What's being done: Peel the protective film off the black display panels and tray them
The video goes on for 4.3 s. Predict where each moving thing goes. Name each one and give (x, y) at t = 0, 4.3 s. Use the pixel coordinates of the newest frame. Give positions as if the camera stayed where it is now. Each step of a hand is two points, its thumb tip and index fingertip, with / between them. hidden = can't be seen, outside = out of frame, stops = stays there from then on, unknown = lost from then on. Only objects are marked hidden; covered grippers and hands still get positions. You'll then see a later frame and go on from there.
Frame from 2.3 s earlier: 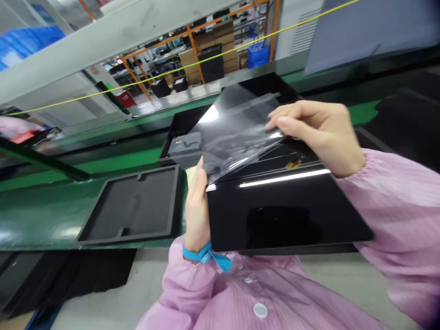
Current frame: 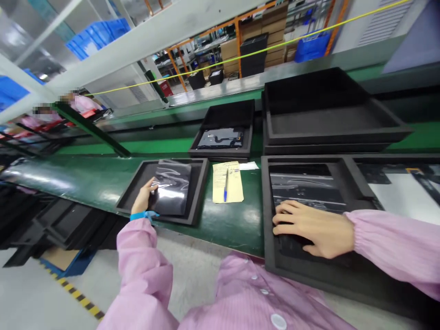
black display panel with clear film: (171, 188) (209, 198)
black display panel with clear film: (307, 206) (325, 196)
left hand: (162, 178)/(163, 178) (255, 169)/(256, 150)
right hand: (309, 245)/(279, 238) (361, 123)/(390, 142)

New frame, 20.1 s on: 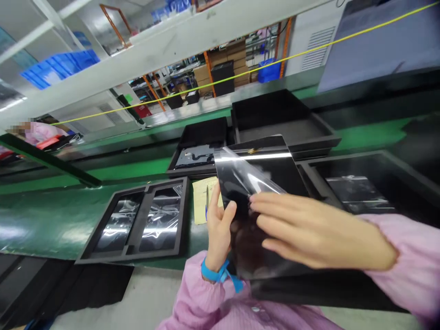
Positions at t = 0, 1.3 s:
black display panel with clear film: (265, 206) (273, 233)
right hand: (270, 235)/(268, 228) (333, 185)/(316, 157)

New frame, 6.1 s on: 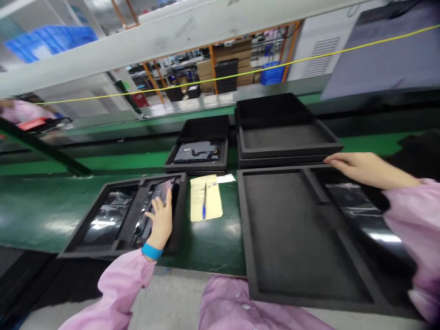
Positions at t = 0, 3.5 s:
black display panel with clear film: (155, 213) (171, 209)
black display panel with clear film: (371, 225) (293, 249)
left hand: (163, 212)/(168, 192) (259, 253)/(225, 197)

